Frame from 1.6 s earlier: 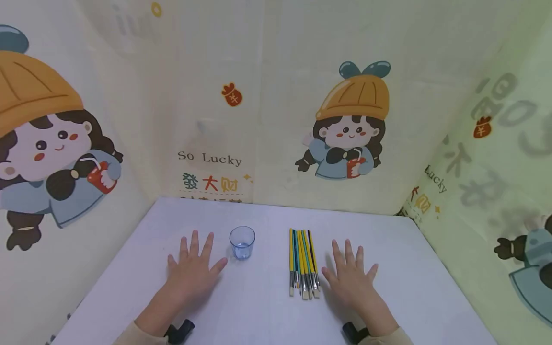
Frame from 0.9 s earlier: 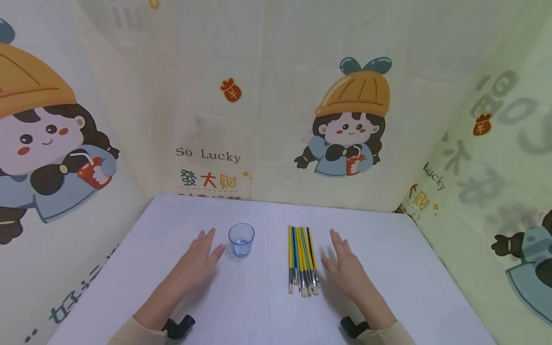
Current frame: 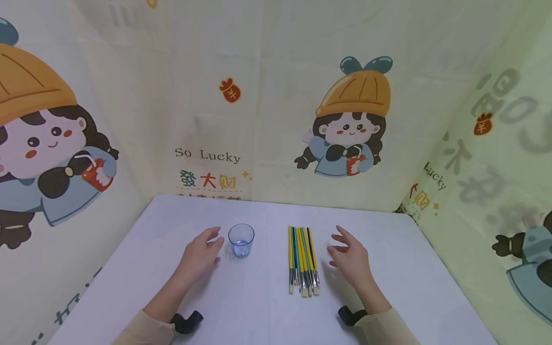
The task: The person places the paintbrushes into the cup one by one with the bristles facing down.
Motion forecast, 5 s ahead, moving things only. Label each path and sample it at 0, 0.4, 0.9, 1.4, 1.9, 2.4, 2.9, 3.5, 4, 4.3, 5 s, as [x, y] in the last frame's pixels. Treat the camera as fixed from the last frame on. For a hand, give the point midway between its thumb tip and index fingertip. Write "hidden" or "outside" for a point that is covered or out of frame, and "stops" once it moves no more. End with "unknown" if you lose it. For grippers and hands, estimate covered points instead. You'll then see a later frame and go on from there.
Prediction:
thin yellow paintbrush: [315, 256] [315, 256] [315, 256] [315, 256] [315, 256] [315, 256] [315, 256] [314, 256] [317, 256] [315, 252] [309, 239]
left hand: [219, 235] [221, 234] [222, 232] [225, 233] stops
right hand: [333, 238] [329, 237] [321, 237] [315, 239] [315, 241] [314, 241] [314, 243] [313, 243] [313, 243] [312, 237] [307, 223]

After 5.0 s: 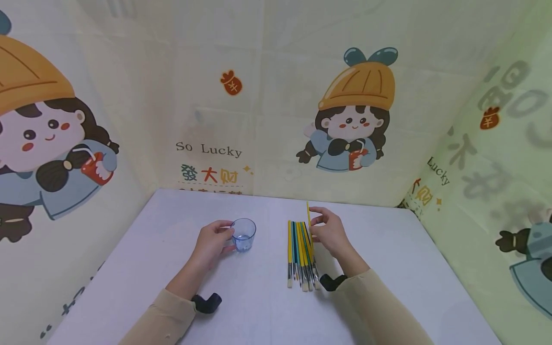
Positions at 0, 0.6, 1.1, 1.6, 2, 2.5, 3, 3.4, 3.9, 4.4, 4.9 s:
thin yellow paintbrush: [310, 235] [303, 227] [291, 218] [280, 210] [272, 203] [263, 200] [254, 204] [248, 211] [242, 214] [239, 215] [232, 215]
right hand: [309, 219] [301, 210] [291, 201] [280, 192] [273, 187] [265, 185] [253, 189] [245, 197] [239, 203] stops

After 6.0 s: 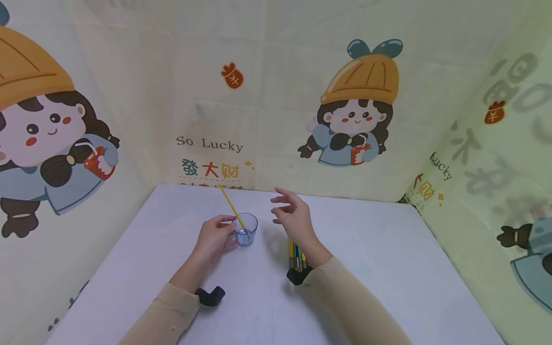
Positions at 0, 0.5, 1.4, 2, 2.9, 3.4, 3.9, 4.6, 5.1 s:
right hand: [272, 198] [289, 201] [309, 211] [317, 223] [314, 234] [313, 236] [313, 237] [315, 236] [316, 229]

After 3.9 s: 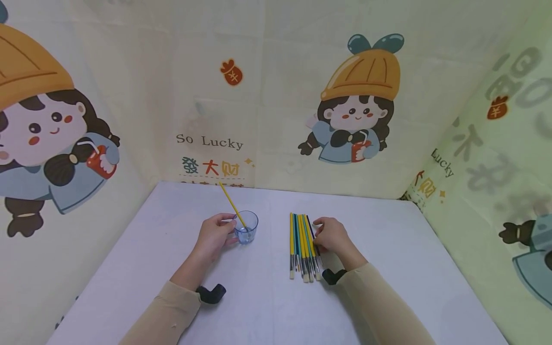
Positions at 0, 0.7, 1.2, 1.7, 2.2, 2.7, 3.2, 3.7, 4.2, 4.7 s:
thin black paintbrush: [314, 242] [317, 242] [319, 236] [310, 225] [306, 220] [299, 216] [292, 210] [283, 204] [271, 198] [262, 195]
right hand: [314, 235] [315, 234] [317, 227] [310, 217] [305, 213] [298, 209] [292, 204] [282, 198] [271, 192] [263, 187]

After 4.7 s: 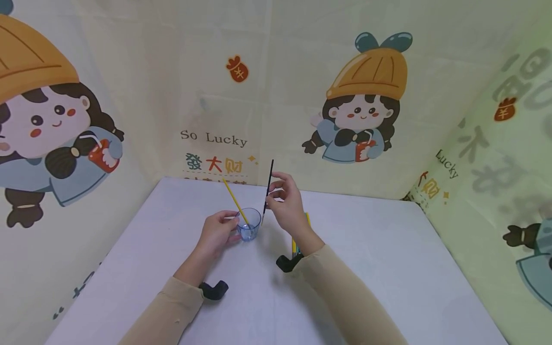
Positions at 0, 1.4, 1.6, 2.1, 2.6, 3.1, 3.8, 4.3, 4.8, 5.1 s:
thin black paintbrush: [267, 193] [257, 201] [239, 205] stops
right hand: [267, 185] [255, 194] [253, 197] [258, 196] [268, 196] [280, 198] [298, 203] [306, 207] [312, 212] [315, 216]

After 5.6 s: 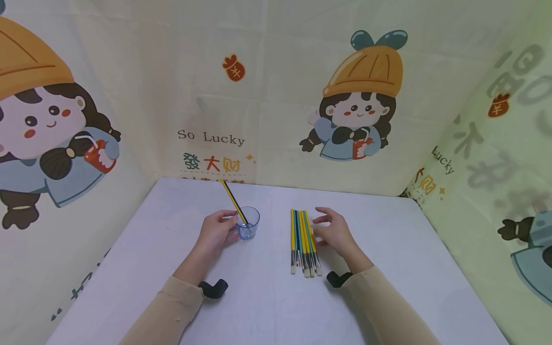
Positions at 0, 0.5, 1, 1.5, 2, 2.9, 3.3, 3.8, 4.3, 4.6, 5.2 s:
wide yellow paintbrush: [312, 242] [312, 242] [312, 242] [312, 242] [313, 242] [315, 238] [313, 232] [308, 222] [302, 215] [299, 210] [290, 203]
right hand: [314, 220] [313, 226] [310, 229] [310, 230] [310, 231] [314, 225] [312, 217] [308, 207] [303, 201] [300, 197] [293, 188]

